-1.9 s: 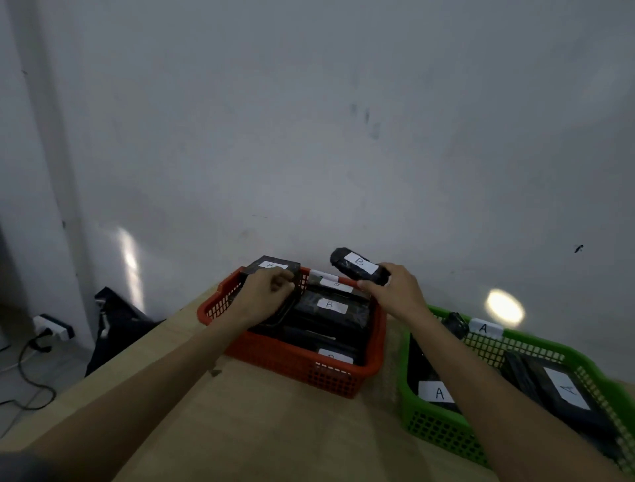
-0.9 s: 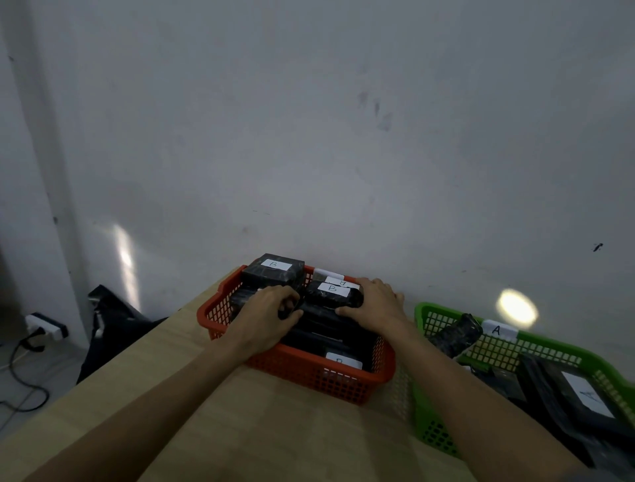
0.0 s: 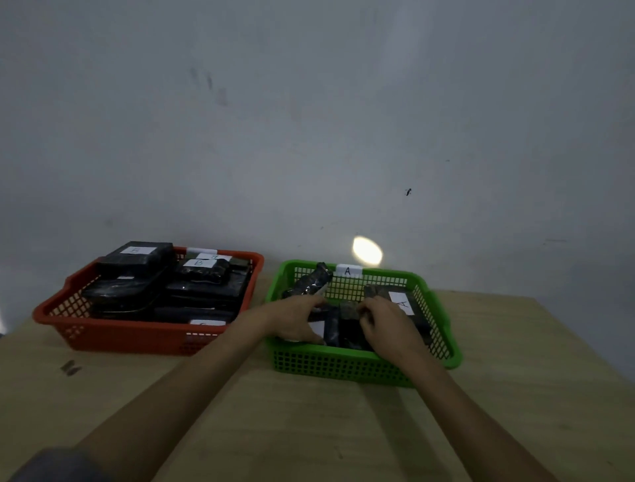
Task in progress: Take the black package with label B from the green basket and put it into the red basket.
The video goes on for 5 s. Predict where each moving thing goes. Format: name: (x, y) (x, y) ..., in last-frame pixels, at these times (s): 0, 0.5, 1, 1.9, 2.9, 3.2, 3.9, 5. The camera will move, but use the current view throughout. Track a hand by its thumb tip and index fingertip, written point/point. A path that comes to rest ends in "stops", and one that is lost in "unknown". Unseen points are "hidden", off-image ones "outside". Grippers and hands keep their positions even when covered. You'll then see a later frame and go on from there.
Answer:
medium black package labeled B: hidden hidden (314, 327) (372, 303) (231, 270) (164, 281) (106, 276) (111, 277)
flat black package with long A label: (316, 328) (307, 330) (302, 281) (308, 296) (309, 324) (309, 324) (309, 324) (324, 325)
left hand: (326, 341)/(330, 301) (320, 320)/(323, 310) (294, 266)/(293, 260) (306, 276)/(306, 271) (205, 259)/(211, 266) (129, 273)/(136, 281) (54, 280)/(56, 276) (314, 331)/(306, 315)
right hand: (363, 313)/(359, 314) (349, 328)/(343, 323) (316, 336)/(325, 328) (379, 288)/(367, 296) (220, 274)/(237, 269) (158, 291)/(182, 276) (95, 284)/(130, 254) (343, 315)/(343, 313)

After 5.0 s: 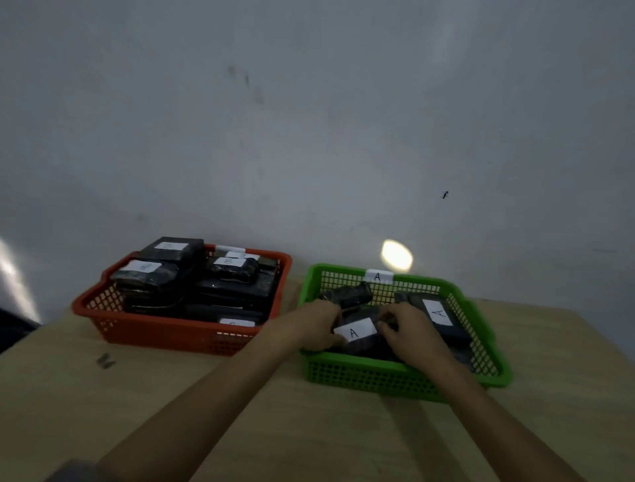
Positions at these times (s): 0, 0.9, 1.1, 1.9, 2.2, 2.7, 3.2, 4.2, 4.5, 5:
flat black package with long A label: (358, 331) (352, 345) stops
cylindrical black package labeled A: (347, 296) (362, 271) (377, 289) (408, 290) (414, 289) (411, 289) (416, 289) (412, 291) (414, 290) (431, 286)
tiny black package labeled A: hidden (336, 303) (338, 303) (345, 303) (346, 302) (340, 301) (359, 306) (347, 310) (338, 306) (323, 299)
left hand: (348, 336)/(338, 319) (362, 289)/(353, 279) (366, 303)/(366, 287) (348, 316)/(335, 306) (368, 294)/(353, 285) (343, 295)/(343, 288) (356, 316)/(364, 305) (349, 317)/(352, 302) (357, 304)/(352, 307) (385, 328)/(379, 300)
right hand: (378, 321)/(376, 319) (365, 318)/(377, 312) (387, 287)/(385, 294) (406, 281)/(409, 289) (412, 279)/(416, 289) (410, 280)/(413, 288) (415, 279)/(416, 292) (412, 281)/(414, 291) (414, 279)/(414, 291) (436, 274)/(434, 299)

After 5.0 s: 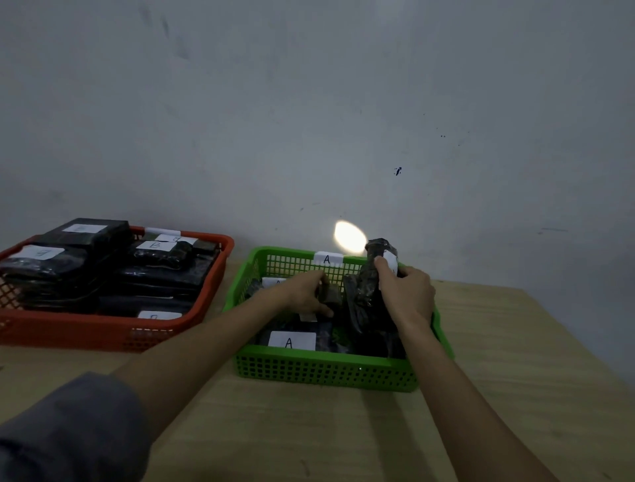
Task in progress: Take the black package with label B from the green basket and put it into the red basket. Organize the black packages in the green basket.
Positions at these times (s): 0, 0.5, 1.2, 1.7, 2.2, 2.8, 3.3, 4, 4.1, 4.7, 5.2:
tiny black package labeled B: (309, 317) (309, 317) (302, 293) (298, 275) (198, 252) (202, 257) stops
flat black package with long A label: (294, 339) (294, 339) (294, 339) (294, 339) (294, 339) (294, 339) (294, 339) (308, 332) (311, 318) (301, 329) (308, 337)
cylindrical black package labeled A: (377, 268) (326, 284) (317, 287) (311, 288) stops
flat black package with blue A label: hidden hidden hidden hidden hidden hidden hidden (272, 298) (279, 276) (268, 289) (228, 226)
tiny black package labeled A: (331, 296) (296, 284) (257, 306) stops
left hand: (331, 314)/(328, 284) (284, 294)/(291, 263) (259, 281)/(257, 255) (202, 290)/(210, 274) (129, 277)/(128, 276) (133, 278)/(133, 284) (170, 303)/(170, 284) (273, 293)/(271, 287) (277, 286)/(275, 285) (272, 264)/(276, 260) (226, 202)/(231, 196)
right hand: (383, 256)/(381, 282) (322, 270)/(343, 285) (294, 321)/(308, 313) (292, 285)/(299, 263) (204, 261)/(207, 247) (199, 255)/(214, 254) (261, 331)/(283, 328) (266, 309)/(279, 290) (283, 277)/(299, 269) (284, 294)/(283, 291) (303, 311)/(306, 304)

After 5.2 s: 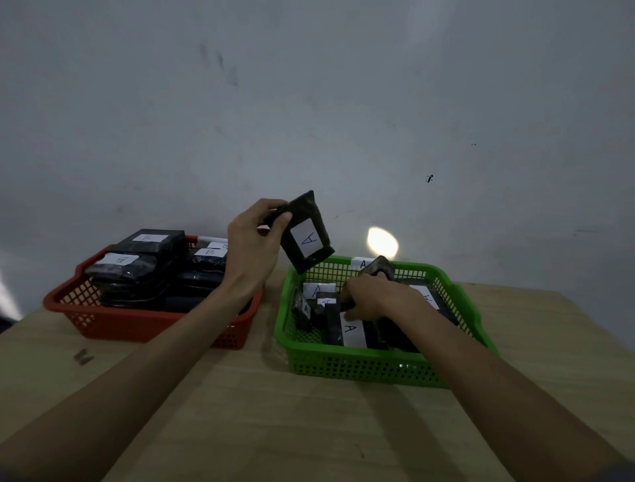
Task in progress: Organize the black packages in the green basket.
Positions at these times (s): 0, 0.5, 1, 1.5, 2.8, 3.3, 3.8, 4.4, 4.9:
cylindrical black package labeled A: (373, 273) (367, 277) (366, 291) (385, 284) stops
flat black package with blue A label: (305, 234) (307, 246) (319, 255) (321, 248) (368, 305) (350, 285) stops
small black package labeled A: hidden hidden hidden hidden hidden (402, 342) (377, 319) (356, 311) (351, 311)
small black package labeled A: hidden hidden hidden hidden (450, 344) (450, 344) (438, 324) (423, 300) (419, 305)
left hand: (283, 213)/(287, 207) (290, 229)/(293, 221) (304, 257)/(309, 241) (283, 252)/(279, 250) (372, 283)/(365, 277) (389, 353)/(387, 341) (365, 313)/(372, 302) (352, 315)/(347, 306) (354, 332)/(334, 311)
right hand: (346, 311)/(347, 304) (365, 274)/(384, 261) (384, 310)/(364, 292) (383, 277)/(383, 259) (409, 302)/(399, 300) (446, 283)/(447, 290) (430, 342)/(441, 323) (433, 326)/(438, 293) (418, 338)/(428, 316)

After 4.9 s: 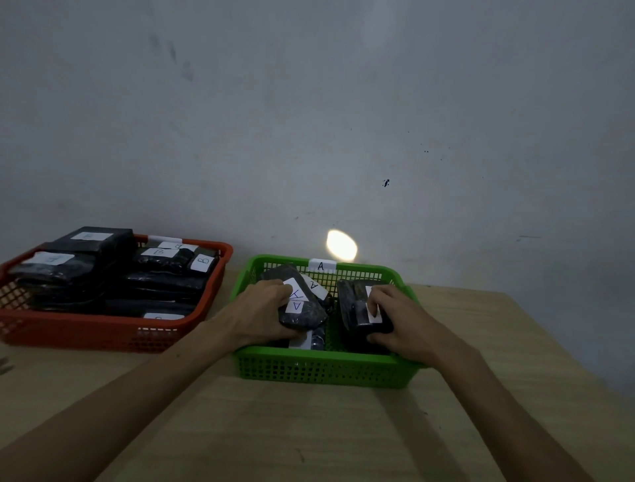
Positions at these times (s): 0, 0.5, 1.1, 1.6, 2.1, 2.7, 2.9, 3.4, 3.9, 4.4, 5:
flat black package with blue A label: (291, 291) (291, 291) (291, 291) (299, 300) (298, 294) (340, 292) (335, 290) (357, 302) (358, 306) (372, 315) (374, 315)
small black package labeled A: (301, 312) (307, 305) (326, 306) (373, 276) (378, 268) (400, 272) (380, 297) (394, 281) (388, 297) (389, 263) (377, 273)
small black package labeled A: (368, 306) (384, 333) (388, 351) stops
boxy black package labeled A: (376, 299) (376, 299) (376, 299) (376, 299) (376, 299) (376, 299) (376, 299) (373, 277) (371, 287) (379, 293) (379, 295)
left hand: (303, 333)/(283, 312) (317, 329)/(285, 303) (334, 335)/(305, 301) (305, 276)/(304, 253) (289, 268)/(286, 260) (335, 260)/(333, 260) (327, 258)/(324, 259) (342, 277)/(335, 280) (342, 286)/(341, 287) (357, 293)/(356, 284) (378, 331)/(364, 287)
right hand: (367, 339)/(375, 316) (390, 351)/(379, 325) (364, 295)/(370, 295) (366, 285)/(374, 267) (371, 277)/(381, 262) (388, 289)/(396, 268) (370, 326)/(376, 298) (383, 294)/(392, 278) (377, 310)/(387, 292) (370, 273)/(389, 257) (371, 282)/(371, 256)

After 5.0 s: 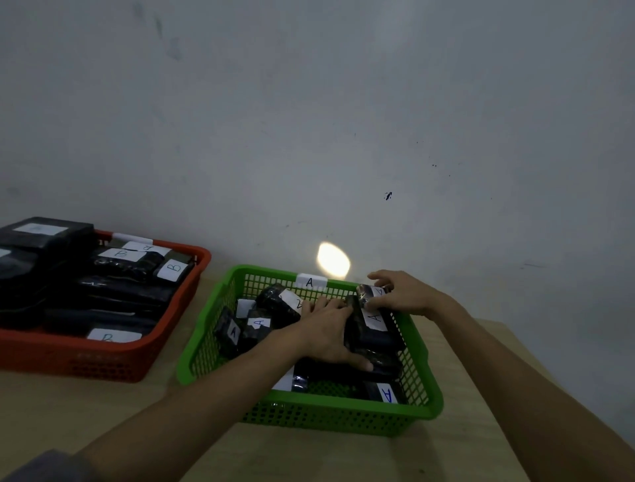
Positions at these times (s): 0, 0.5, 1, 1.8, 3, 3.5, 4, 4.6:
flat black package with long A label: (286, 380) (286, 380) (286, 380) (286, 380) (286, 380) (286, 380) (286, 380) (284, 355)
cylindrical black package labeled A: (284, 301) (284, 301) (278, 306) (272, 311) (338, 310) (357, 386) (367, 406) (367, 406)
flat black package with blue A label: (369, 350) (374, 349) (354, 343) stops
left hand: (371, 366)/(357, 310) (369, 357)/(356, 308) (330, 334)/(315, 298) (289, 303)/(282, 285) (312, 295)/(303, 269) (331, 355)/(334, 347) (323, 357)/(326, 353) (285, 326)/(284, 320)
right hand: (365, 306)/(366, 275) (362, 295)/(375, 265) (362, 391)/(389, 372) (363, 289)/(399, 298) (377, 301)/(390, 285) (354, 388)/(350, 353) (371, 338)/(372, 335) (347, 336)/(345, 334)

